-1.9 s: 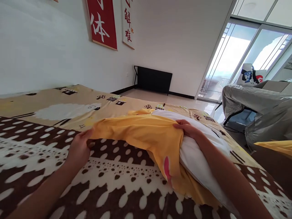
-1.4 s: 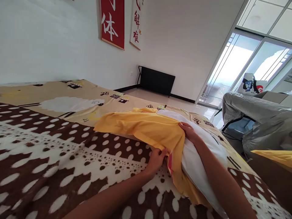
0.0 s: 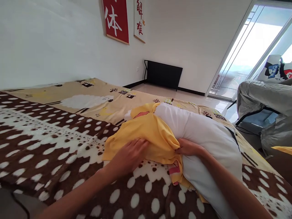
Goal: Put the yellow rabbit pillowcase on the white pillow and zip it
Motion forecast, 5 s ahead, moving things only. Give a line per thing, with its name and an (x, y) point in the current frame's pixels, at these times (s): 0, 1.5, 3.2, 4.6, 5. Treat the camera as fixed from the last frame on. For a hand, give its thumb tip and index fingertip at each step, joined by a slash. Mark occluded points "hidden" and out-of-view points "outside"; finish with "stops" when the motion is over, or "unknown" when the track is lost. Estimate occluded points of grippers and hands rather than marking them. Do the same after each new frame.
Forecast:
yellow rabbit pillowcase: (147, 134) (142, 141) (141, 141) (137, 143) (132, 151)
left hand: (144, 158)/(150, 147) (106, 147)/(117, 141) (140, 159)/(143, 157) (127, 161)/(130, 164) (133, 181)/(133, 179)
right hand: (177, 154)/(177, 153) (172, 167)/(173, 167) (170, 159)/(167, 162) (154, 126)/(155, 126) (170, 112)/(172, 110)

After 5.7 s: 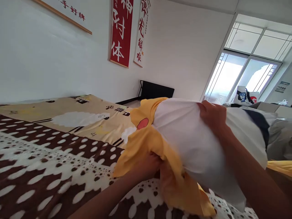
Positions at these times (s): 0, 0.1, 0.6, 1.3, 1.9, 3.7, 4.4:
yellow rabbit pillowcase: (150, 145) (154, 138) (139, 126) (156, 123) (143, 131) (166, 123) (169, 137)
white pillow: (208, 141) (214, 137) (215, 155) (225, 161) (233, 167) (244, 159) (245, 177)
left hand: (158, 170)/(159, 168) (161, 163)/(164, 162) (160, 133)/(161, 125) (155, 134)/(156, 129) (159, 137)/(165, 129) (184, 128)/(187, 129) (206, 163)/(211, 160)
right hand: (200, 104)/(203, 110) (211, 107)/(214, 113) (206, 154)/(200, 150) (172, 150)/(167, 134) (175, 152)/(168, 140) (188, 132)/(185, 130) (177, 120)/(178, 125)

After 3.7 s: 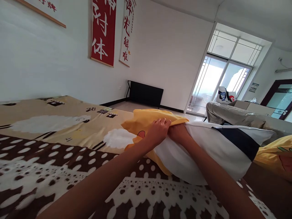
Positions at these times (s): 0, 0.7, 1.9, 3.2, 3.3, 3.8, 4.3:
yellow rabbit pillowcase: (147, 123) (149, 136) (146, 131) (136, 137) (134, 137) (140, 139) (142, 140)
white pillow: (212, 149) (208, 164) (178, 149) (157, 138) stops
left hand: (164, 127)/(167, 127) (182, 156)/(187, 153) (115, 114)/(112, 115) unknown
right hand: (168, 130)/(167, 128) (157, 119)/(160, 124) (165, 110)/(160, 108) (123, 114)/(123, 116) (123, 114)/(126, 107) (136, 122)/(137, 126) (136, 118)/(136, 122)

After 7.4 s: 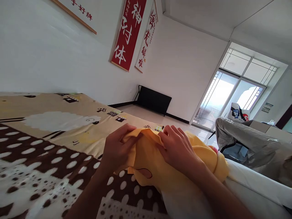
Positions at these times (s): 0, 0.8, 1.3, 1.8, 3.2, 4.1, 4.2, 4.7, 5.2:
yellow rabbit pillowcase: (167, 169) (169, 157) (166, 159) (165, 161) (166, 164) (166, 161) stops
left hand: (141, 133)/(139, 136) (135, 133)/(136, 132) (137, 142)/(141, 139) (132, 141)/(130, 145) (140, 140)/(139, 137) (138, 137)/(138, 137) (140, 137)/(139, 138) (141, 142)/(138, 139) (137, 138)/(137, 135)
right hand: (161, 143)/(162, 144) (140, 135)/(139, 134) (146, 134)/(145, 131) (144, 138)/(143, 137) (138, 142)/(137, 144) (151, 129)/(153, 130) (150, 130)/(152, 131) (145, 133)/(146, 135) (147, 130)/(147, 132)

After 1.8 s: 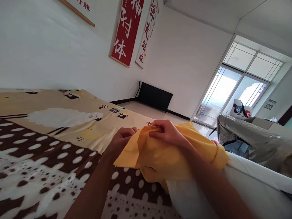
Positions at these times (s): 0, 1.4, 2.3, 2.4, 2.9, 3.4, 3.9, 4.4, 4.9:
left hand: (137, 137)/(135, 141) (145, 136)/(144, 133) (143, 134)/(143, 133) (145, 133)/(143, 135) (146, 138)/(143, 136) (143, 134)/(142, 132) (139, 140)/(140, 132) (145, 138)/(140, 138) (138, 141)/(132, 137)
right hand: (149, 134)/(148, 133) (143, 138)/(142, 140) (155, 125)/(157, 126) (154, 126)/(156, 127) (150, 129)/(150, 131) (151, 127)/(151, 129) (158, 122)/(157, 127) (152, 124)/(151, 128) (153, 124)/(156, 125)

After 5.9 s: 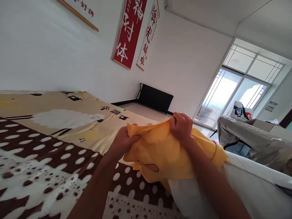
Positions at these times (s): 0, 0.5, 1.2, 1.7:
yellow rabbit pillowcase: (170, 155) (176, 156) (174, 156) (172, 156)
left hand: (143, 137)/(140, 135) (139, 128)/(137, 127) (137, 128)/(138, 127) (137, 133)/(137, 133)
right hand: (175, 119)/(178, 125) (144, 127)/(142, 129) (141, 132)/(139, 137) (148, 124)/(144, 127)

